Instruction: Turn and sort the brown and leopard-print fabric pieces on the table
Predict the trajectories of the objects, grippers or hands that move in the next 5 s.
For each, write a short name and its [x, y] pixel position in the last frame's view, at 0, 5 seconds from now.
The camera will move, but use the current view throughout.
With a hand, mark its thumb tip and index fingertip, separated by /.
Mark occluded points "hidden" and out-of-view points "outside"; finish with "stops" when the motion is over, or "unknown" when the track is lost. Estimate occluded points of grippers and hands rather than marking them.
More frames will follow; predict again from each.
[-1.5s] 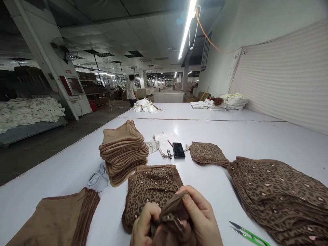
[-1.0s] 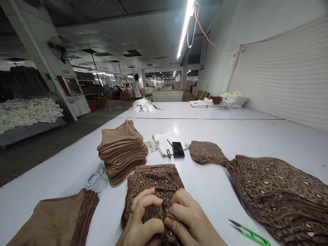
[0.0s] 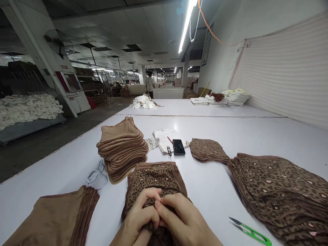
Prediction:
leopard-print fabric pieces with brown reverse: [160, 231] [175, 229]
right hand: [164, 212]/[154, 206] [177, 199]/[179, 217]

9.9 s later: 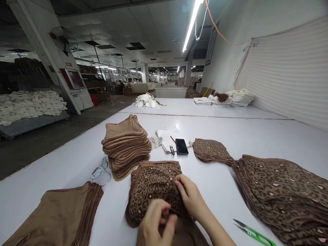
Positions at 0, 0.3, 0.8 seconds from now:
brown leopard-print fabric piece: [158, 188] [166, 194] [165, 213]
left hand: [172, 215]/[173, 211] [170, 192]/[168, 203] [165, 205]/[164, 203]
right hand: [178, 180]/[175, 186] [175, 187]/[172, 193] [172, 204]/[166, 208]

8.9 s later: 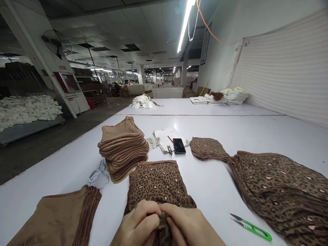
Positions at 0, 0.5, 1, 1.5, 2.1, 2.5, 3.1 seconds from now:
brown leopard-print fabric piece: [163, 231] [167, 221] [168, 206] [178, 216] [171, 219] [166, 223] [167, 224]
right hand: [169, 219]/[161, 213] [177, 189]/[172, 199] [174, 194]/[174, 209] [190, 180]/[188, 207] [183, 201]/[172, 196] [175, 205]/[166, 202] [178, 192]/[174, 203]

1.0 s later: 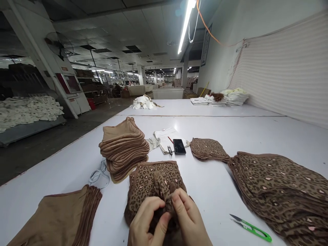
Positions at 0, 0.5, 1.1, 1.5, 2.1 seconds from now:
brown leopard-print fabric piece: [168, 205] [178, 215] [171, 217] [166, 221] [167, 222]
right hand: [173, 192]/[174, 208] [190, 180]/[187, 206] [182, 199]/[172, 195] [175, 204]/[165, 201] [178, 191]/[174, 202]

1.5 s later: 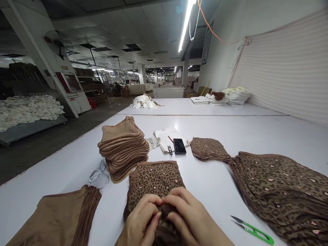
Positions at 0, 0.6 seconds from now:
left hand: [154, 215]/[161, 222] [149, 221]/[157, 225]
right hand: [174, 206]/[164, 204] [178, 193]/[174, 204]

